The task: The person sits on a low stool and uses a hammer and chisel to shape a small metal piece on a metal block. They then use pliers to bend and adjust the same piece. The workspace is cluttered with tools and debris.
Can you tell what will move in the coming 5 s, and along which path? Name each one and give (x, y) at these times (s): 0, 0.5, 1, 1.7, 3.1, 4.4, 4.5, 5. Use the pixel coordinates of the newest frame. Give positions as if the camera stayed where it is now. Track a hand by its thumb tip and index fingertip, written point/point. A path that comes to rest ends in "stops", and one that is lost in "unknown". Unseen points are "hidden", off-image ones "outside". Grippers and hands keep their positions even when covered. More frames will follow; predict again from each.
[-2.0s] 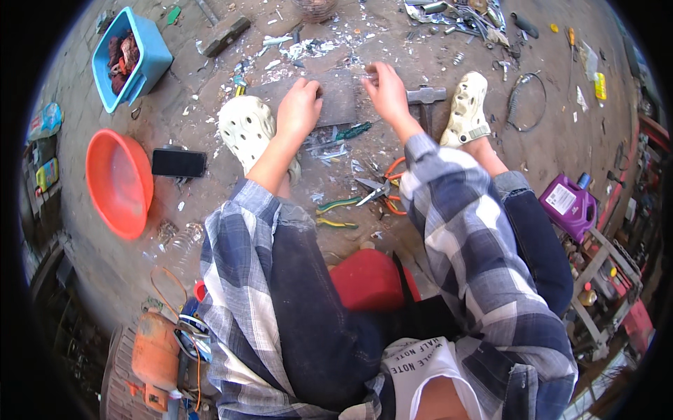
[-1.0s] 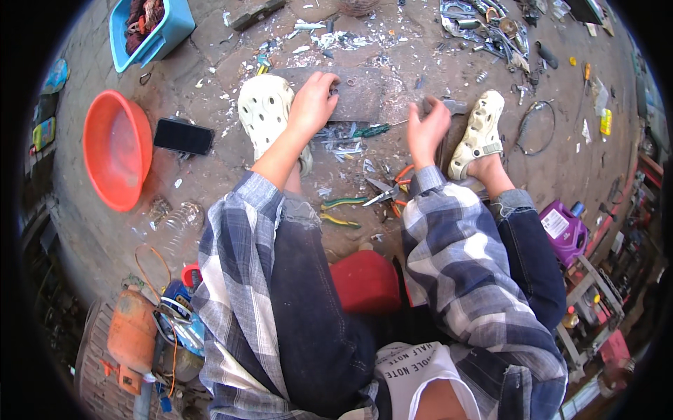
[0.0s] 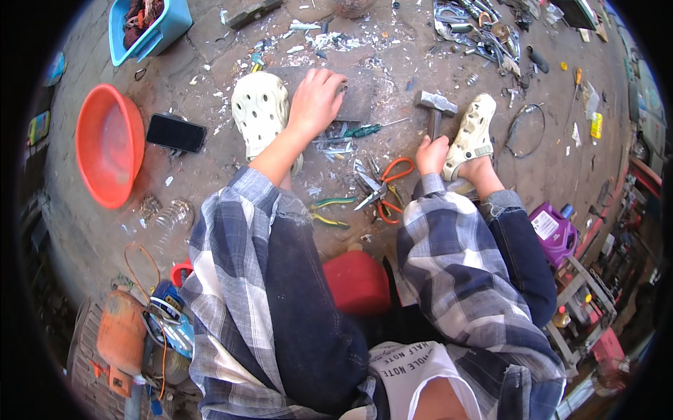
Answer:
hammer with steel head and dark handle: (435, 115) (429, 123) (404, 113) (386, 102) (331, 112) (370, 91) (368, 99) (404, 116)
small metal ring piece: (343, 87) (330, 90) (340, 89) (329, 87) stops
left hand: (339, 95)/(343, 80) (333, 94)/(336, 78) (343, 93)/(345, 79) (316, 77)/(317, 65) (293, 73)/(300, 54) (289, 74)/(292, 55) (289, 75)/(292, 55) (320, 82)/(326, 71)
right hand: (441, 140)/(461, 117) (422, 133)/(410, 148) (409, 131)/(401, 153) (395, 118)/(378, 150) (349, 125)/(352, 154) (386, 108)/(370, 140) (380, 116)/(364, 145) (407, 139)/(393, 163)

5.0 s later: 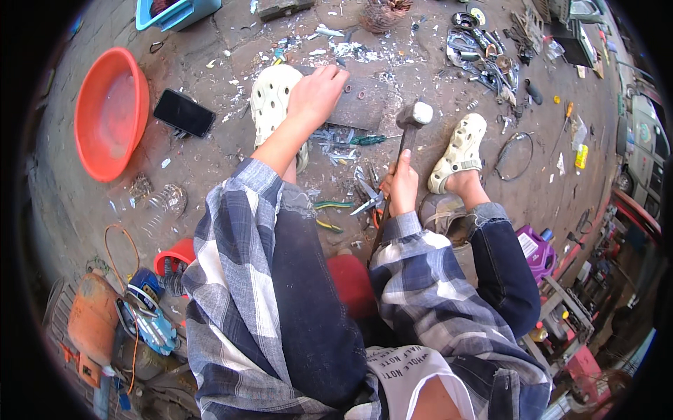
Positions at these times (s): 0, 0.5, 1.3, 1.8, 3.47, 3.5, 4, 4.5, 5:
hammer with steel head and dark handle: (411, 129) (398, 134) (392, 135) (393, 134) (385, 105) (389, 107) (418, 122) (419, 138) (432, 145)
left hand: (336, 87)/(345, 77) (339, 88)/(345, 84) (356, 98)/(360, 89) (352, 94)/(354, 87) (316, 73)/(326, 58) (316, 73)/(327, 57) (340, 87)/(345, 78) (353, 99)/(357, 94) (346, 98)/(351, 92)
right hand: (409, 151)/(393, 173) (386, 156)/(385, 173) (378, 155)/(372, 170) (377, 155)/(375, 170) (393, 126)/(374, 153) (399, 127)/(377, 154) (415, 142)/(399, 163) (424, 162)/(436, 160) (375, 205)/(384, 183)

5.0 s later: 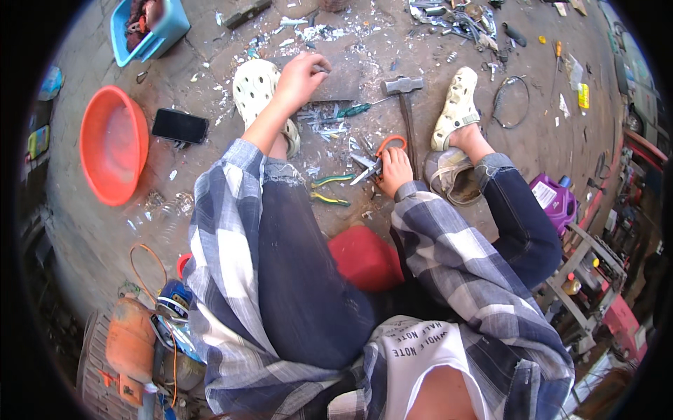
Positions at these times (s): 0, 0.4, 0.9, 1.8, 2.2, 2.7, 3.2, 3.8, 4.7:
orange-handled scissors: (377, 165) (383, 171) (536, 380) (505, 321) (494, 311) (495, 308) (509, 309) (517, 316) (514, 305)
small metal ring piece: (321, 69) (288, 103) (489, 385) (449, 302) (438, 281) (472, 291) (467, 291) (485, 295) (454, 296)
left hand: (323, 75)/(327, 69) (286, 108)/(290, 68) (467, 387)/(481, 365) (435, 291)/(439, 277) (428, 268)/(435, 246) (459, 289)/(459, 264) (455, 286)/(455, 265) (467, 293)/(473, 270) (447, 274)/(452, 283)
right hand: (380, 175)/(384, 151) (375, 171)/(390, 167) (464, 315)/(520, 255) (429, 279)/(476, 234) (426, 279)/(455, 240) (428, 284)/(446, 237) (433, 274)/(472, 230) (442, 281)/(464, 233) (448, 257)/(493, 215)

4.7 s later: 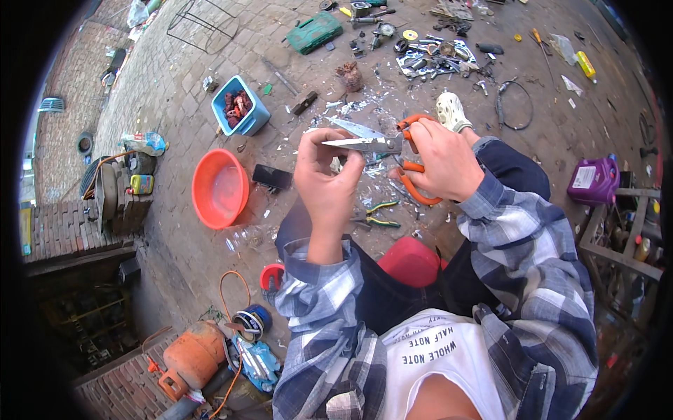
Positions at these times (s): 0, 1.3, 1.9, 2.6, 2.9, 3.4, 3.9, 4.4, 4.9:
orange-handled scissors: (392, 145) (391, 147) (391, 149) (387, 151) (389, 156) (389, 150) (389, 156) (389, 164) (381, 153)
left hand: (358, 149)/(339, 136) (352, 150)/(345, 138) (351, 147)/(342, 136) (347, 148)/(341, 140) (348, 146)/(343, 140) (348, 147)/(349, 138) (349, 150)/(349, 143) (357, 148)/(356, 142) (346, 152)/(337, 139)
right hand: (396, 172)/(411, 137) (394, 174)/(410, 141) (391, 179)/(414, 147) (387, 181)/(408, 147) (389, 186)/(409, 160) (391, 180)/(409, 145) (387, 186)/(408, 157) (382, 194)/(389, 169) (385, 182)/(400, 144)

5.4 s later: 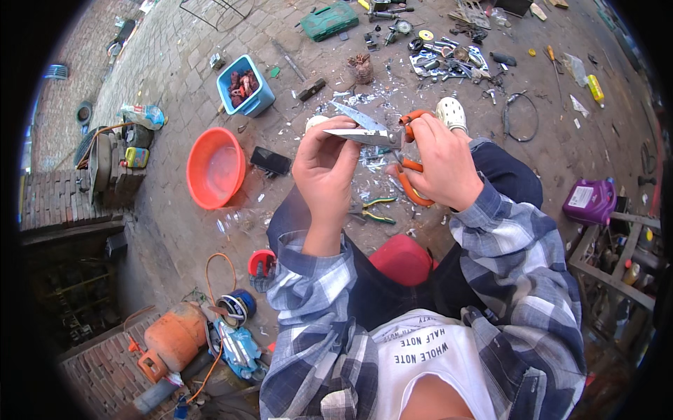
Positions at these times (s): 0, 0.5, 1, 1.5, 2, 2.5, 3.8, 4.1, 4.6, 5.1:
orange-handled scissors: (391, 139) (391, 142) (391, 146) (405, 143) (391, 141) (394, 136) (391, 140) (390, 140) (391, 147) (392, 150)
right hand: (390, 171)/(413, 137) (390, 173)/(412, 140) (391, 175)/(407, 144) (393, 162)/(407, 148) (392, 170)/(408, 134) (390, 160)/(413, 135) (393, 168)/(408, 133) (389, 170)/(405, 135) (390, 175)/(405, 139) (387, 180)/(408, 150)

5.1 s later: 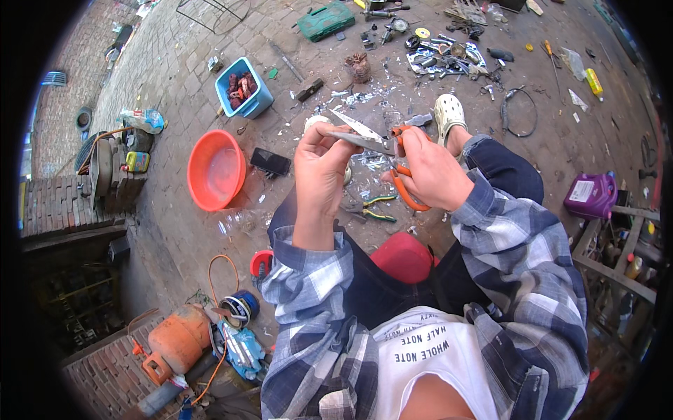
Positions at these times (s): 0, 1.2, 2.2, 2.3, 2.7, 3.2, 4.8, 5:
left hand: (351, 139)/(342, 134) (348, 136)/(346, 127) (352, 136)/(347, 126) (351, 136)/(346, 127) (353, 133)/(345, 126) (362, 137)/(353, 131) (349, 129)/(334, 114) (352, 133)/(333, 117)
right hand: (383, 177)/(404, 147) (387, 168)/(406, 133) (381, 171)/(401, 142) (381, 173)/(401, 148) (377, 181)/(391, 158) (381, 167)/(400, 139) (386, 166)/(402, 131) (386, 165)/(403, 129)

